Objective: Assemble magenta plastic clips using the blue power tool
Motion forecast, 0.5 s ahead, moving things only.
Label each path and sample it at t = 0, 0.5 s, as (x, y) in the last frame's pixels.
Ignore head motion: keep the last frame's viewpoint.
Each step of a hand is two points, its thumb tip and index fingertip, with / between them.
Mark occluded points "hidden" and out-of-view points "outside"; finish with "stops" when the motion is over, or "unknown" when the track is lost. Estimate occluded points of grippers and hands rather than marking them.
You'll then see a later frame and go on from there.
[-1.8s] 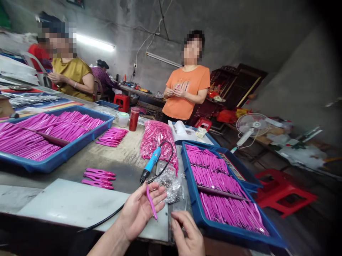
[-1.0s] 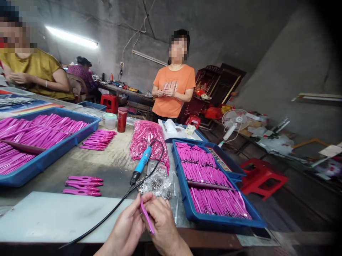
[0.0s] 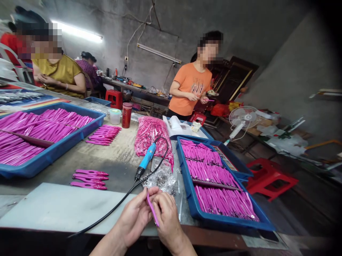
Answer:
magenta plastic clip arm: (152, 208) (145, 206)
left hand: (149, 189)/(158, 190) (143, 187)/(150, 187)
right hand: (155, 202)/(150, 207) (167, 179)/(166, 185)

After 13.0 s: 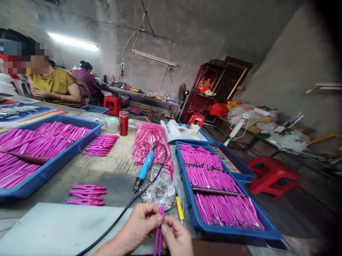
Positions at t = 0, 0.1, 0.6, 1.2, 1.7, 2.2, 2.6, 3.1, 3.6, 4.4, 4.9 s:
magenta plastic clip arm: (158, 231) (157, 232) (157, 231) (156, 232) (156, 232) (155, 233) (154, 234) (154, 235) (151, 234) (155, 234) (156, 222)
magenta plastic clip arm: (161, 231) (161, 232) (160, 231) (159, 232) (158, 232) (157, 233) (157, 234) (157, 235) (153, 234) hidden hidden
left hand: (169, 217)/(161, 223) (168, 217)/(161, 223) (164, 218)/(159, 225) (163, 221)/(158, 227) (163, 220)/(158, 229) (164, 222)/(158, 230) (160, 220)/(157, 229) (158, 220)/(157, 230) (158, 215)/(152, 225) (159, 239)/(151, 245) (159, 224)/(158, 228)
right hand: (163, 222)/(157, 226) (162, 222)/(157, 226) (160, 222)/(157, 226) (158, 224)/(154, 228) (157, 224)/(154, 231) (156, 224)/(152, 231) (155, 222)/(152, 234) (155, 223)/(152, 231) (163, 217)/(160, 231) (157, 224)/(160, 234) (160, 211)/(160, 224)

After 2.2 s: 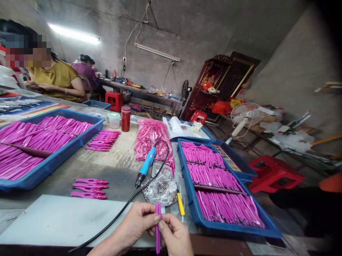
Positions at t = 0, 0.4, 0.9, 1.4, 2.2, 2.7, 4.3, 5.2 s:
magenta plastic clip arm: (157, 228) (156, 228) (156, 229) (153, 228) (157, 228) (157, 216) hidden hidden
left hand: (166, 218)/(160, 225) (162, 215)/(158, 224) (161, 215)/(158, 225) (160, 210)/(154, 219) (161, 233)/(153, 239) (160, 219)/(159, 222) unknown
right hand: (158, 219)/(154, 225) (157, 217)/(153, 228) (156, 217)/(153, 225) (165, 212)/(161, 225) (158, 218)/(161, 228) (162, 206)/(161, 218) (138, 163)/(139, 159) (162, 188)/(162, 187)

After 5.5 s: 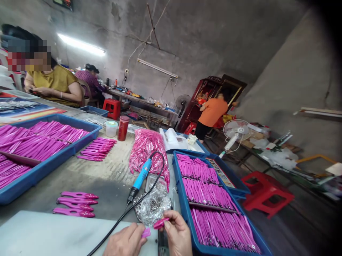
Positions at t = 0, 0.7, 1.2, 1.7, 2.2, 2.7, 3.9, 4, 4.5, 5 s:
magenta plastic clip arm: (145, 233) (149, 248) (149, 248) (148, 247) (148, 250) (146, 253) hidden hidden hidden hidden
glossy magenta clip cap: (160, 223) (162, 241) (161, 243) (160, 244) (160, 246) (157, 251) outside outside (157, 254) (158, 252)
left hand: (142, 236)/(145, 231) (146, 251)/(149, 250) (146, 250)/(149, 250) (145, 250)/(148, 250) (145, 250)/(146, 254) (144, 254)/outside outside outside (149, 255)/outside (151, 252)/(152, 255)
right hand: (166, 220)/(165, 216) (169, 242)/(168, 242) (169, 245)/(167, 244) (168, 247)/(167, 245) (166, 247)/(166, 248) (165, 251)/(164, 250) outside outside outside/(154, 253) outside/(155, 249)

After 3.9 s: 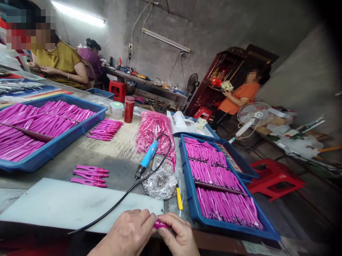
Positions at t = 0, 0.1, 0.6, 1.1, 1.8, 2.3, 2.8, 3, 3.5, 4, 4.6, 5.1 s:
glossy magenta clip cap: (161, 225) (161, 225) (162, 221) (163, 220) (163, 218) (153, 204) (153, 205) (153, 205) (153, 205) (151, 206) (151, 206) (154, 206)
left hand: (155, 225)/(153, 231) (155, 225)/(153, 230) (155, 221)/(157, 222) (157, 219)/(158, 221) (156, 218)/(154, 224) (147, 204)/(147, 208) (145, 205)/(145, 211) stops
right hand: (159, 229)/(155, 224) (159, 230)/(155, 224) (163, 225)/(160, 220) (164, 224)/(161, 217) (163, 222)/(160, 216) (169, 190)/(164, 188) (165, 182)/(161, 186) (164, 181)/(161, 185) (164, 182)/(161, 187) (157, 202)/(155, 209) (158, 204)/(154, 210) (165, 185)/(162, 189)

